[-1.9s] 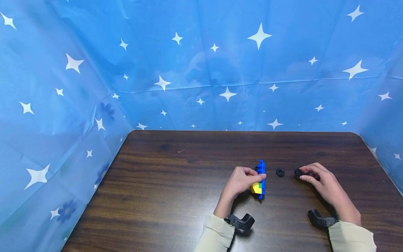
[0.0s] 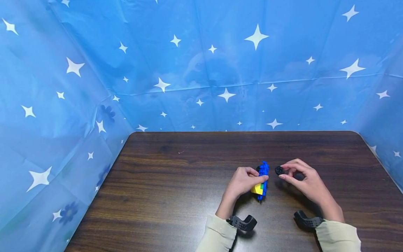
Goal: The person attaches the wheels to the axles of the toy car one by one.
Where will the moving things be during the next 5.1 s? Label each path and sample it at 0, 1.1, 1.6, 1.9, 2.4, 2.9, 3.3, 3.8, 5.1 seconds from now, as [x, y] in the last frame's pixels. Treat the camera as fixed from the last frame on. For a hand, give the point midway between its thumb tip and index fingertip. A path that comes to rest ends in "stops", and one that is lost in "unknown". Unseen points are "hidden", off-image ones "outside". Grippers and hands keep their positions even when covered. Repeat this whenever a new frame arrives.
black toy wheel: [279, 170] [272, 172] [271, 171] [270, 171] [270, 171] [271, 174] [271, 175] [269, 172] [266, 170]
right hand: [271, 168] [264, 169] [263, 169] [262, 168] [262, 169] [263, 172] [263, 172] [262, 169] [275, 167]

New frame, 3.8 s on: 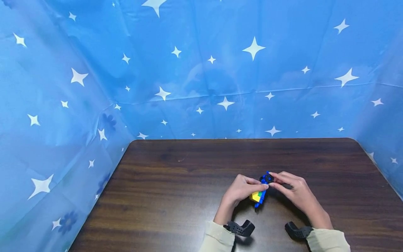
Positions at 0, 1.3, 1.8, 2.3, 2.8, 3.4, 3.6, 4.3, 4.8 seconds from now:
right hand: [262, 175] [274, 173] [277, 173] [273, 175] [271, 174] [273, 173] [272, 173] [269, 174] [269, 176]

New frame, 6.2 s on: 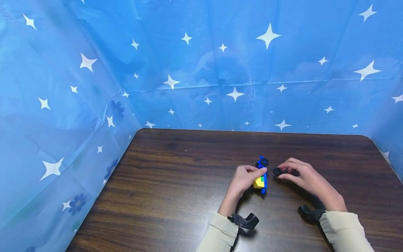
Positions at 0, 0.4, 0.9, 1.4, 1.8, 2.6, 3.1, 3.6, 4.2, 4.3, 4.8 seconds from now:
blue toy car with yellow and green top: [261, 176] [262, 175] [262, 174] [261, 174] [262, 174] [261, 173] [260, 172] [259, 170] stops
black toy wheel: [264, 162] [264, 161] [264, 160] [264, 160] [265, 161] [265, 160] [264, 159] [261, 156] [256, 154] [256, 154] [259, 155]
black toy wheel: [277, 172] [275, 172] [272, 175] [269, 178] [268, 180] [265, 180] [264, 179] [265, 177] [262, 173] stops
left hand: [254, 168] [254, 167] [254, 166] [253, 166] [254, 166] [253, 166] [253, 165] [252, 163] [248, 160] [247, 159] [250, 162]
right hand: [269, 169] [267, 170] [265, 173] [262, 176] [261, 178] [258, 179] [257, 178] [256, 176] stops

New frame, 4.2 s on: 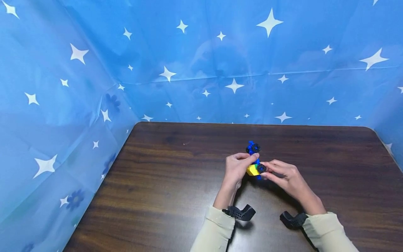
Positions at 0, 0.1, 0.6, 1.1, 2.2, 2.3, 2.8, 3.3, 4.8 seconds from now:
blue toy car with yellow and green top: [255, 161] [255, 161] [256, 163] [256, 164] [257, 163] [256, 162] [257, 161] [265, 166] [263, 172]
black toy wheel: [256, 148] [255, 148] [259, 149] [261, 151] [259, 151] [259, 150] [265, 159] [273, 172] [271, 179]
left hand: [247, 154] [247, 154] [250, 156] [249, 156] [249, 156] [249, 155] [251, 159] [257, 164] [255, 168]
right hand: [254, 167] [254, 167] [254, 168] [252, 171] [252, 168] [252, 168] [281, 154] [288, 154] [284, 157]

